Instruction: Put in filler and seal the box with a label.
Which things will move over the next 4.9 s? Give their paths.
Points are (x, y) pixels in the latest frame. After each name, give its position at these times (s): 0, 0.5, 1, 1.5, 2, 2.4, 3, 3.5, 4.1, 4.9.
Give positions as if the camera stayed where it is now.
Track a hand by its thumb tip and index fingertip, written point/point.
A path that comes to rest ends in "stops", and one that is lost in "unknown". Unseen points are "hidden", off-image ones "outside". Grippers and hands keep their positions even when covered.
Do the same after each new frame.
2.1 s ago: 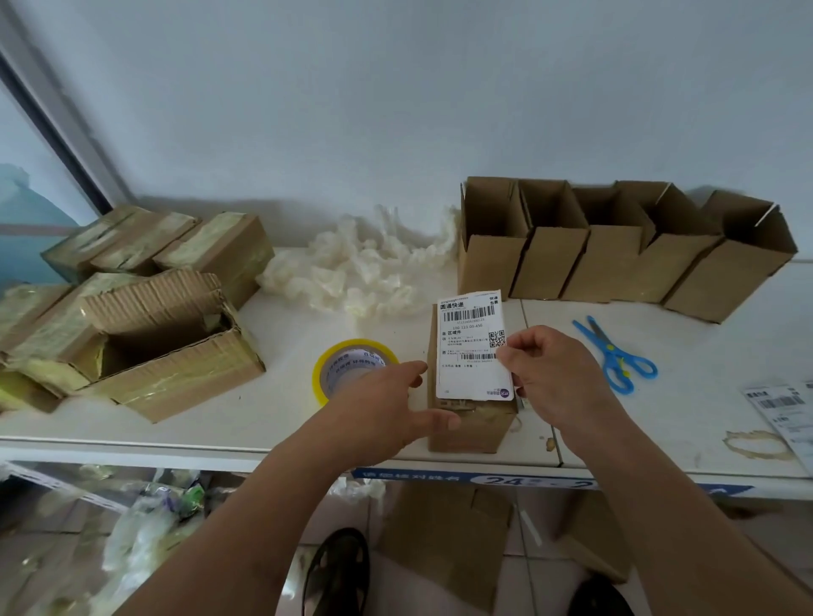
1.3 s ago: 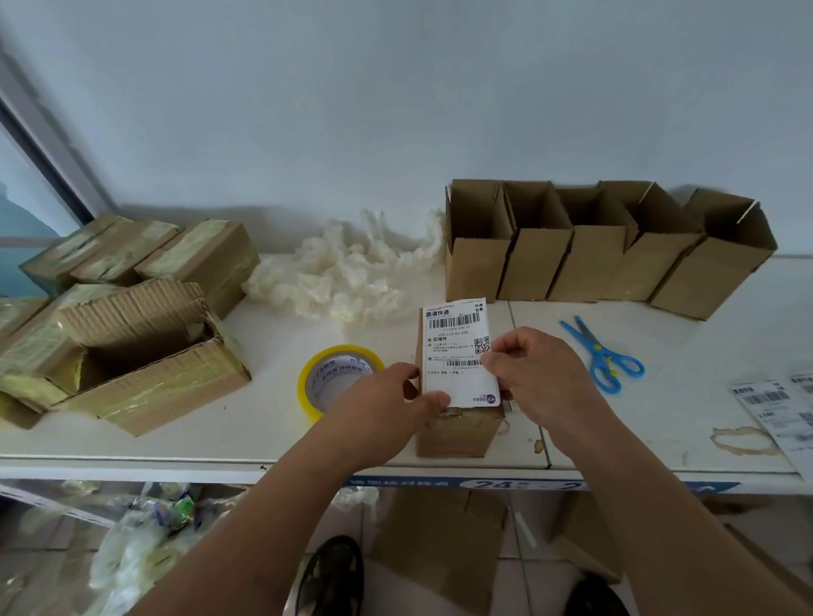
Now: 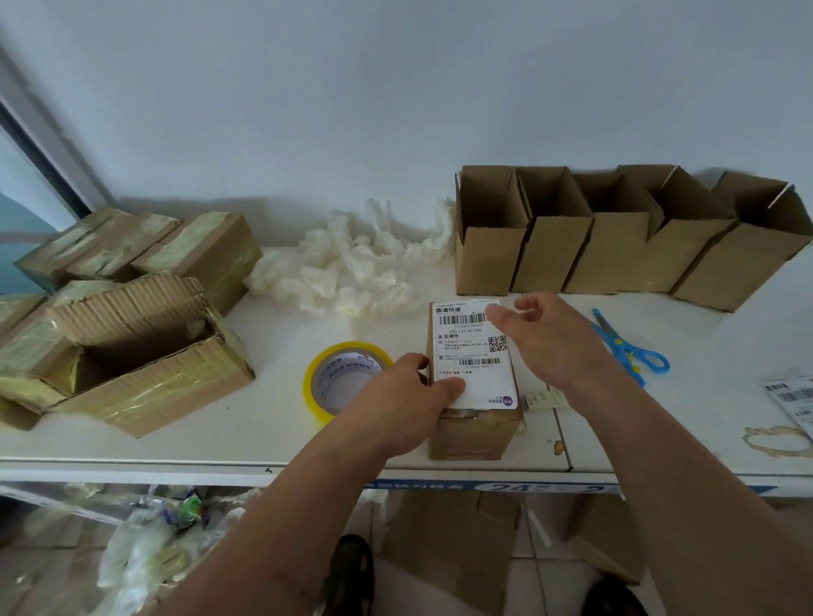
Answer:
white shipping label: (473, 354) (467, 359) (467, 355) (471, 358) (472, 360) (472, 363) (483, 351) (624, 354) outside outside
small sealed brown cardboard box: (473, 396) (478, 398) (480, 397) (480, 398) (480, 397) (480, 400) (478, 384) (519, 366) (664, 366) outside
left hand: (458, 370)/(439, 357) (460, 378)/(444, 364) (465, 369)/(443, 365) (488, 379)/(462, 387) (473, 368)/(457, 383) (474, 378)/(456, 388) (484, 372)/(461, 383) (533, 379)/(520, 374) (710, 411)/(679, 382) outside
right hand: (490, 298)/(511, 297) (428, 293)/(462, 308) (428, 294)/(459, 316) (434, 291)/(471, 308) (418, 296)/(457, 312) (416, 298)/(464, 323) (480, 315)/(511, 326) (560, 357)/(555, 356) outside/(793, 363) outside

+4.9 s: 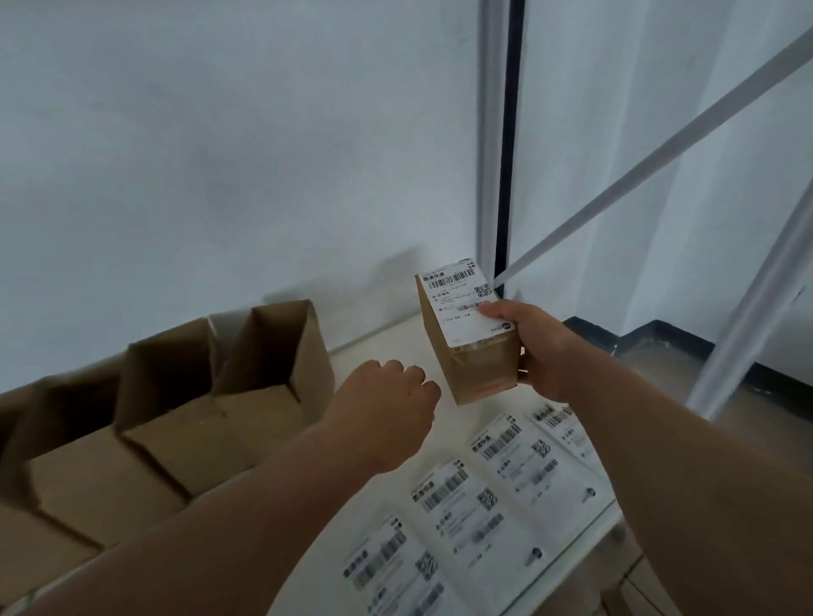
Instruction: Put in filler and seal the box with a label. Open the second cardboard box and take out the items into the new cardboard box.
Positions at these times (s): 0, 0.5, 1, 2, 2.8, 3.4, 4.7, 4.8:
white shipping label: (465, 302) (470, 296) (471, 268) (462, 255) stops
small sealed brown cardboard box: (467, 335) (471, 331) (469, 299) (462, 286) stops
left hand: (434, 396)/(421, 389) (448, 359)/(435, 353) (440, 358)/(427, 353) outside outside outside outside unknown
right hand: (478, 310)/(470, 318) (477, 296)/(512, 280) (473, 285)/(502, 264) (168, 583)/(200, 553) outside outside outside outside

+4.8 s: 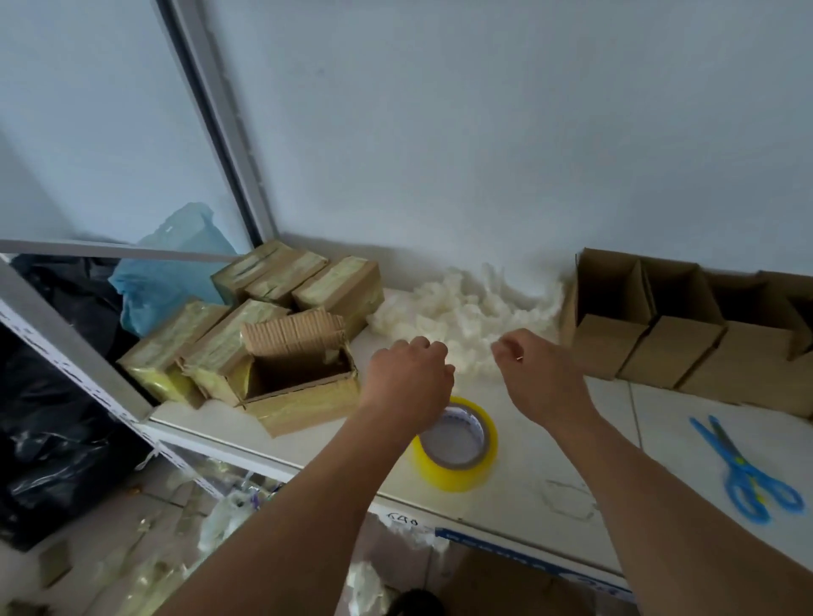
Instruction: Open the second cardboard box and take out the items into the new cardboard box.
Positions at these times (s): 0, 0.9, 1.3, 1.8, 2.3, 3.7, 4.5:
worn cardboard box with yellowish tape: (340, 292) (359, 290) (360, 293) (413, 283) (559, 417) (525, 433) (534, 451)
cream utility knife: hidden hidden hidden hidden hidden (642, 499) (694, 431)
left hand: (448, 357)/(437, 351) (321, 295)/(308, 289) (338, 292)/(327, 288) (383, 245)/(384, 234) (548, 414)/(548, 389) (555, 472)/(518, 395) (541, 485)/(533, 401)
right hand: (498, 340)/(498, 344) (339, 294)/(336, 304) (373, 266)/(357, 280) (435, 240)/(422, 257) (606, 395)/(593, 404) (651, 482)/(674, 502) (682, 427)/(676, 417)

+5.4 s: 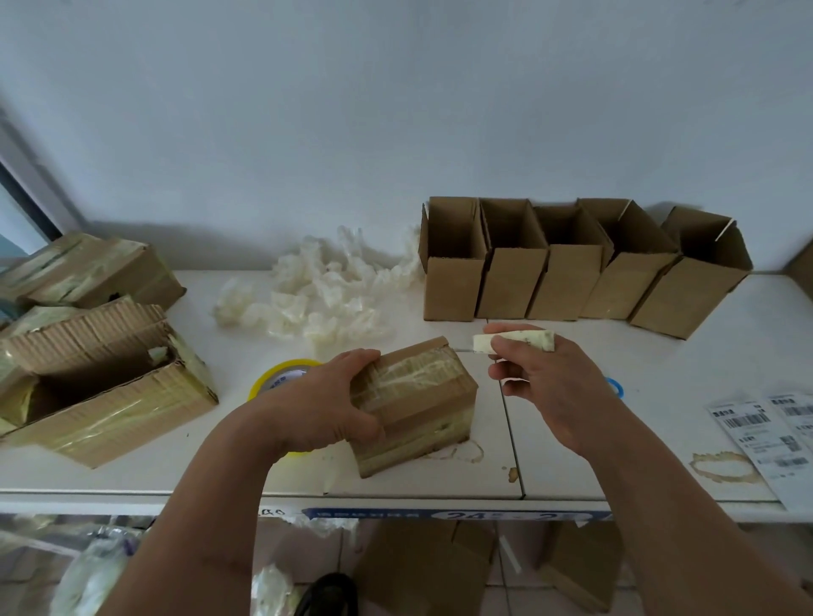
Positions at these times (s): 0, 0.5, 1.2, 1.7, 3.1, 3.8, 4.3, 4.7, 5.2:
worn cardboard box with yellowish tape: (410, 405) (411, 405) (412, 403) (435, 416) (453, 406) (452, 405) (452, 406) (445, 405) (439, 408)
cream utility knife: (513, 342) (504, 343) (541, 366) (537, 370) (581, 378) (573, 402) (583, 416) (535, 366) (428, 357)
left hand: (383, 427)/(383, 347) (384, 430)/(381, 348) (403, 428)/(372, 351) (387, 428)/(428, 357) (447, 414)/(425, 378) (450, 412)/(423, 378) (448, 414)/(422, 378) (415, 384)/(380, 341) (403, 394)/(397, 370)
right hand: (496, 341)/(482, 332) (493, 340)/(477, 332) (531, 364)/(520, 359) (526, 360)/(517, 359) (569, 362)/(561, 356) (556, 390)/(553, 383) (565, 405)/(554, 403) (519, 364)/(512, 359) (413, 358)/(404, 359)

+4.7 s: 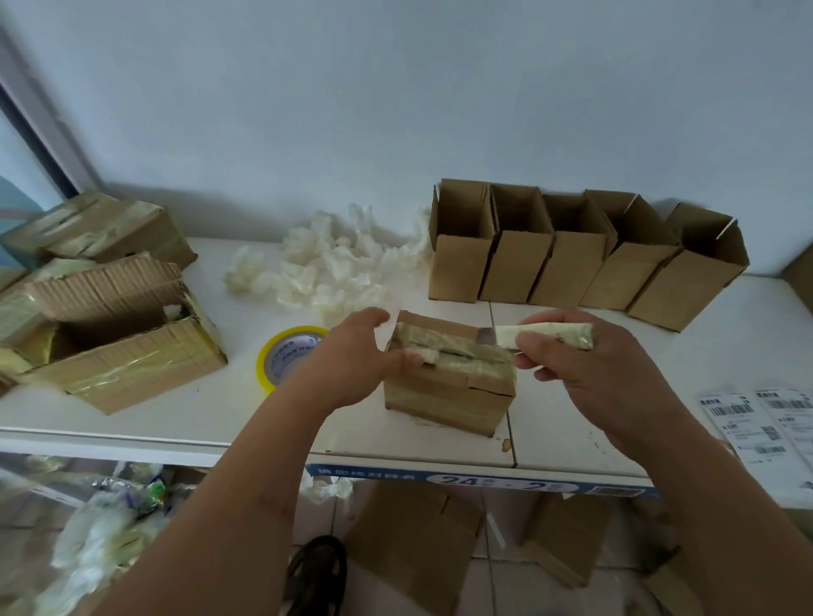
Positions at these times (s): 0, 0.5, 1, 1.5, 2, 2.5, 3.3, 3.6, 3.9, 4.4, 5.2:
worn cardboard box with yellowish tape: (448, 373) (442, 376) (441, 376) (454, 377) (462, 374) (466, 373) (463, 375) (463, 374) (455, 373) (461, 372) (472, 365)
cream utility knife: (539, 335) (445, 327) (458, 337) (525, 361) (548, 368) (599, 364) (532, 391) hidden hidden hidden hidden
left hand: (422, 351)/(389, 310) (409, 360)/(404, 340) (411, 360)/(400, 365) (415, 358)/(395, 341) (446, 361)/(433, 315) (437, 353)/(443, 309) (446, 353)/(438, 302) (442, 358)/(431, 302) (442, 364)/(430, 305) (447, 361)/(440, 299) (472, 337)/(461, 330)
right hand: (524, 333)/(517, 328) (422, 323)/(414, 324) (437, 332)/(428, 336) (507, 357)/(497, 361) (536, 362)/(527, 365) (596, 358)/(601, 350) (556, 374)/(584, 366) (468, 372)/(484, 340) (462, 368)/(485, 339) (496, 329)/(494, 349) (529, 322)/(513, 340)

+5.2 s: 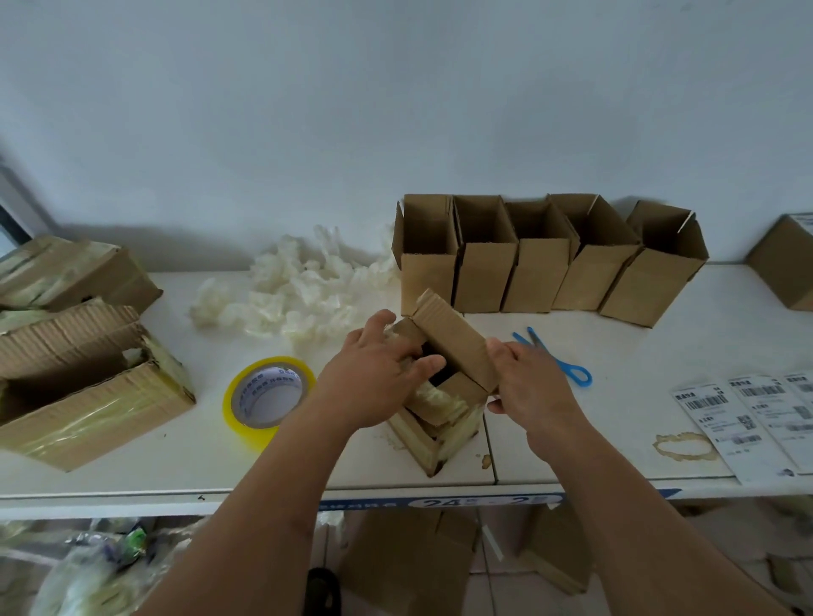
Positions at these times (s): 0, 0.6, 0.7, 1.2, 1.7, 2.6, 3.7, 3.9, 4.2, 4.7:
worn cardboard box with yellowish tape: (441, 385) (419, 393) (417, 396) (408, 395) (415, 399) (370, 387) (333, 366) stops
open empty brown cardboard box: (653, 263) (653, 263) (653, 263) (653, 263) (653, 263) (653, 263) (653, 263) (653, 263) (652, 264) (680, 294)
left hand: (438, 357)/(429, 349) (395, 334)/(359, 378) (399, 359)/(379, 374) (391, 379)/(364, 312) (382, 350)/(357, 333) (343, 331)/(336, 318) (593, 332)/(584, 325) (632, 315)/(622, 309) (645, 310)/(627, 305) (634, 339)/(611, 336)
right hand: (495, 335)/(481, 354) (479, 341)/(467, 355) (469, 336)/(475, 383) (435, 360)/(450, 375) (467, 413)/(469, 361) (412, 402)/(418, 380) (658, 301)/(656, 318) (719, 246)/(714, 260) (700, 231)/(693, 273) (758, 285)/(730, 315)

